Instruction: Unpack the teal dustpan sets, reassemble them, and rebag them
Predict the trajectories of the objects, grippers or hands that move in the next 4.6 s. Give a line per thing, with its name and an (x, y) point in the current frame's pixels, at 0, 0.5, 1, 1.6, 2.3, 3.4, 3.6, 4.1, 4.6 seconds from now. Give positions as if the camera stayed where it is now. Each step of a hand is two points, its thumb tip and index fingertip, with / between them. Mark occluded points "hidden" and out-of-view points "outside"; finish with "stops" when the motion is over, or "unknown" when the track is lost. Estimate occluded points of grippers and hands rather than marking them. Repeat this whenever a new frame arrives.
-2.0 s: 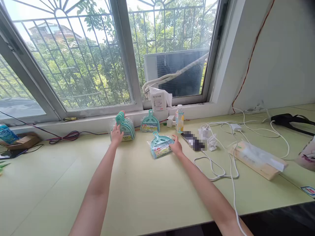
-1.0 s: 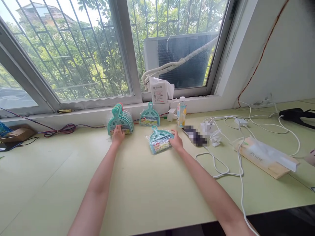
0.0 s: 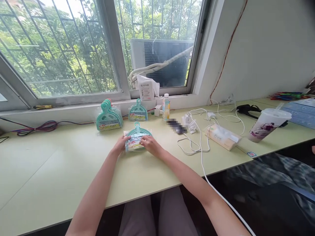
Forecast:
teal dustpan: (137, 138) (141, 130) (147, 131) (147, 131) (140, 140) (145, 132) (145, 136) (146, 136) (133, 144)
teal hand brush: (137, 136) (140, 129) (146, 130) (146, 130) (140, 138) (147, 132) (147, 138) (149, 138) (164, 140)
colorful label card: (136, 146) (143, 136) (152, 133) (152, 133) (170, 138) stops
clear plastic bag: (135, 140) (137, 134) (124, 135) (95, 142) stops
left hand: (131, 136)/(131, 135) (133, 136)/(134, 133) (114, 132)/(116, 135) (121, 131)/(124, 132) (130, 136)/(133, 135) (142, 141)/(143, 135) (143, 142)/(145, 138) (138, 135)/(140, 130) (122, 137)/(122, 142)
right hand: (144, 144)/(139, 145) (151, 133)/(154, 129) (156, 131)/(158, 128) (155, 131)/(157, 129) (178, 124)/(172, 129) (145, 135)/(145, 134) (148, 132)/(149, 131) (150, 132)/(154, 133) (158, 131)/(166, 134)

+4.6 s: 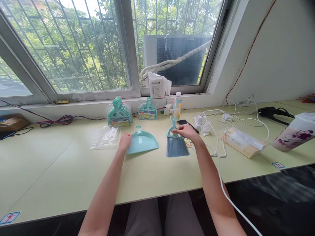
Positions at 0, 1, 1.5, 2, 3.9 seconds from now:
teal dustpan: (142, 142) (141, 143) (141, 143) (141, 143) (165, 139)
teal hand brush: (176, 140) (167, 144) (166, 145) (163, 145) (166, 139)
left hand: (132, 134)/(131, 140) (126, 129)/(126, 127) (128, 133)/(127, 129) (130, 134)/(127, 130) (152, 145)/(154, 146)
right hand: (169, 131)/(178, 135) (169, 130)/(169, 132) (167, 133)/(167, 136) (161, 138)/(166, 139) unknown

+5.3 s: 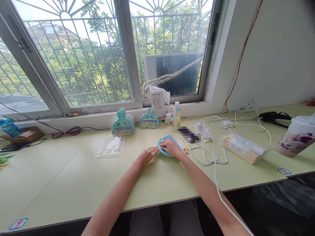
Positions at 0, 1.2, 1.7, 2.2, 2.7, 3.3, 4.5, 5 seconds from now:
teal dustpan: (167, 146) (162, 146) (151, 144) (147, 143) (148, 143) (145, 142) (147, 141) (159, 142)
teal hand brush: (168, 144) (164, 144) (152, 143) (147, 142) (148, 142) (145, 141) (147, 141) (158, 140)
colorful label card: (185, 145) (185, 145) (185, 145) (166, 149) (168, 151) (164, 154) (166, 165) (164, 144)
left hand: (153, 152)/(159, 151) (156, 142)/(148, 133) (151, 146)/(146, 142) (143, 142)/(142, 139) (141, 141)/(141, 139) (139, 140)/(139, 139) (142, 139)/(141, 139) (160, 147)/(156, 139)
right hand: (163, 148)/(159, 149) (161, 138)/(160, 135) (169, 139)/(167, 135) (169, 147)/(165, 139) (164, 152)/(163, 149) (165, 156)/(161, 153) (161, 158)/(160, 155) (166, 136)/(168, 137)

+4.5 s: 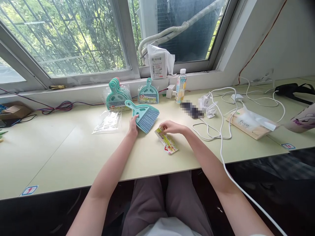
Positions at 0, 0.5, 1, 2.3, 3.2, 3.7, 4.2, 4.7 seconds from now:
teal dustpan: (145, 117) (158, 117) (154, 115) (158, 112) (156, 118) (153, 120) (157, 111) (156, 112)
teal hand brush: (145, 116) (157, 115) (153, 113) (156, 111) (155, 118) (152, 119) (156, 110) (154, 110)
colorful label card: (166, 141) (165, 120) (160, 116) (164, 114) (162, 118) (157, 119) (163, 112) (160, 113)
clear plastic bag: (108, 122) (108, 122) (108, 122) (106, 123) (125, 122) (130, 113) (139, 98) (138, 104)
left hand: (139, 114)/(139, 114) (160, 123)/(155, 114) (156, 122)/(149, 111) (121, 116)/(118, 112) (129, 117)/(131, 118) (139, 115)/(140, 112) (134, 111)/(127, 111) (143, 112)/(142, 107)
right hand: (160, 133)/(159, 131) (166, 111)/(168, 112) (161, 117)/(163, 113) (162, 116)/(164, 114) (163, 121)/(162, 117) (158, 122)/(158, 118) (161, 115)/(163, 113) (160, 115)/(161, 114)

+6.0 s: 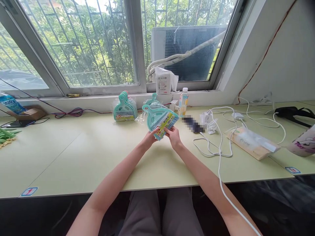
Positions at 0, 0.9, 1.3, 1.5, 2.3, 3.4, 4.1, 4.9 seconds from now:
teal dustpan: (161, 120) (162, 116) (164, 118) (167, 120) (167, 124) (161, 122) (162, 122) (157, 124)
teal hand brush: (160, 119) (162, 116) (164, 118) (166, 119) (166, 123) (160, 121) (161, 121) (156, 123)
colorful label card: (165, 124) (168, 123) (168, 127) (170, 129) (170, 132) (164, 127) (165, 127) (159, 129)
clear plastic bag: (152, 115) (157, 112) (159, 114) (162, 115) (166, 119) (158, 119) (161, 120) (157, 124)
left hand: (159, 128)/(161, 125) (162, 131)/(158, 124) (162, 131)/(159, 126) (163, 132)/(160, 127) (165, 135)/(160, 129) (159, 130)/(154, 123) (159, 131)/(158, 127) (152, 132)/(155, 129)
right hand: (164, 127)/(165, 125) (165, 127)/(167, 124) (168, 125)/(168, 123) (174, 121)/(174, 121) (175, 121)/(173, 125) (163, 129)/(168, 126) (164, 128)/(168, 126) (171, 126)/(170, 126)

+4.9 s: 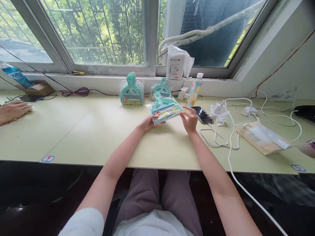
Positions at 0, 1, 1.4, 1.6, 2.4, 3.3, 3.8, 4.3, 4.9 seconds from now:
teal dustpan: (165, 109) (166, 113) (166, 112) (168, 113) (139, 105) (128, 93) stops
teal hand brush: (164, 108) (166, 111) (166, 111) (169, 111) (139, 103) (128, 92) stops
colorful label card: (166, 115) (168, 117) (167, 117) (169, 118) (141, 111) (129, 99) stops
clear plastic bag: (165, 110) (166, 114) (166, 113) (168, 114) (140, 106) (128, 94) stops
bagged teal dustpan set: (161, 90) (161, 90) (161, 90) (161, 90) (161, 90) (161, 90) (161, 90) (159, 102) (154, 113)
left hand: (159, 117)/(161, 115) (162, 126)/(164, 121) (161, 125)/(162, 118) (159, 115)/(164, 117) (132, 112)/(133, 110) unknown
right hand: (179, 113)/(178, 113) (181, 113)/(180, 114) (177, 114)/(180, 110) (178, 114)/(180, 112) (151, 113)/(149, 110) (139, 102)/(138, 94) (165, 98)/(172, 97) (169, 106)/(170, 103) (164, 118)/(164, 122)

